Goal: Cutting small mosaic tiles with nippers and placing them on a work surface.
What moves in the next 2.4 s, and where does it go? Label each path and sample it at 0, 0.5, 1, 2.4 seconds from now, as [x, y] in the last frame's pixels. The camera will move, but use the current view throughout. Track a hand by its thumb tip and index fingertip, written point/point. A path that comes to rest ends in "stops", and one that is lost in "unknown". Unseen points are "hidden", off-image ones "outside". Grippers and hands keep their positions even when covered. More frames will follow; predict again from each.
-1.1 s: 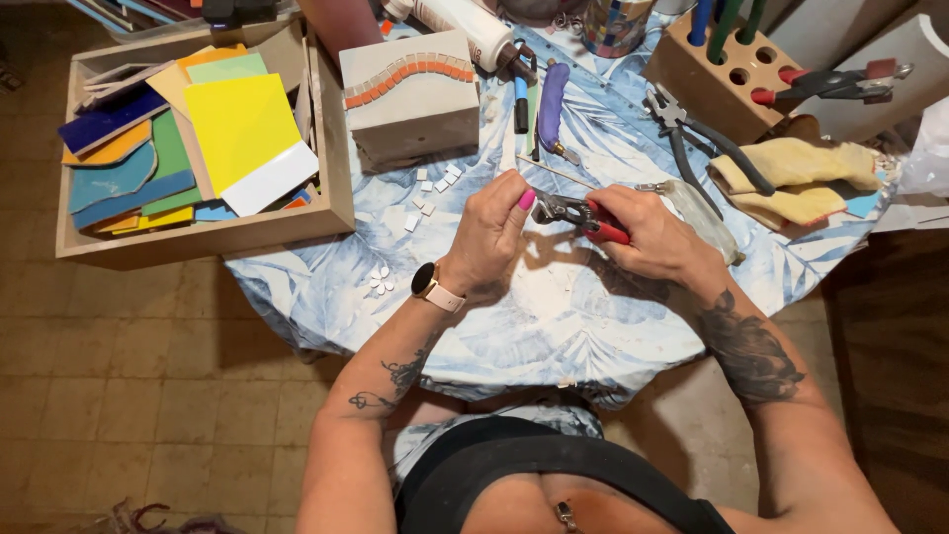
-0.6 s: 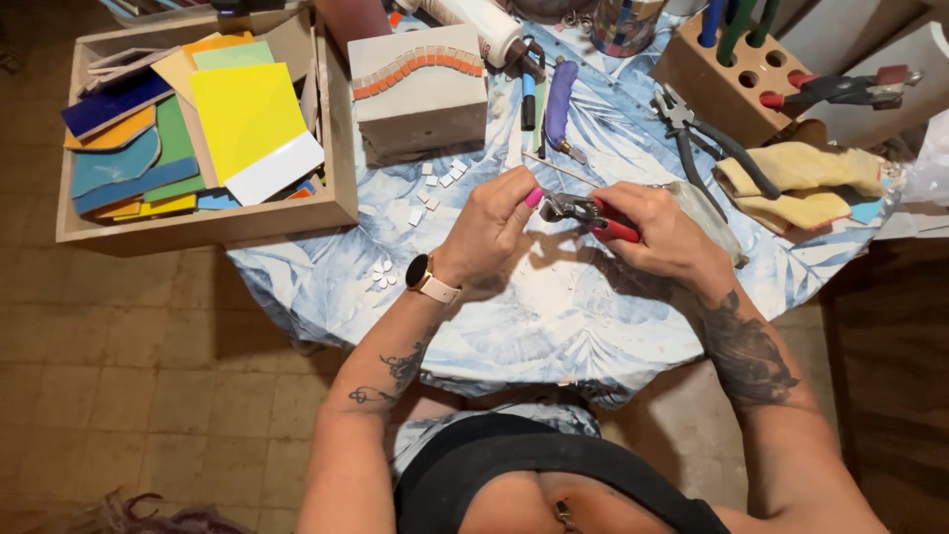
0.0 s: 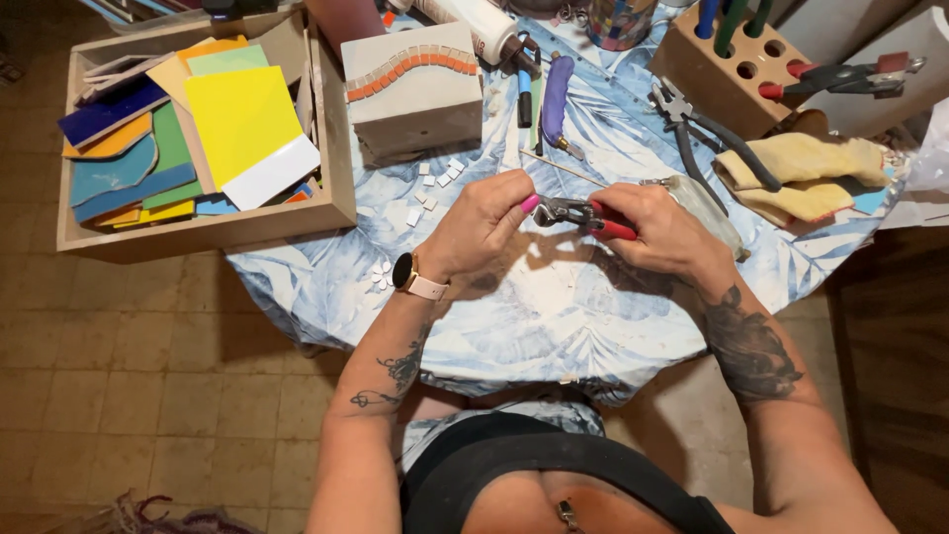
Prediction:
red-handled tile nippers: [586, 217] [636, 202] stops
small white tile piece: [538, 212] hidden hidden [382, 258]
left hand: [534, 199]/[526, 214] [494, 259]/[490, 285] [479, 297]/[465, 290] [316, 267]/[305, 264]
right hand: [604, 240]/[585, 205] [637, 201]/[661, 181] [498, 310]/[481, 296] [387, 262]/[392, 251]

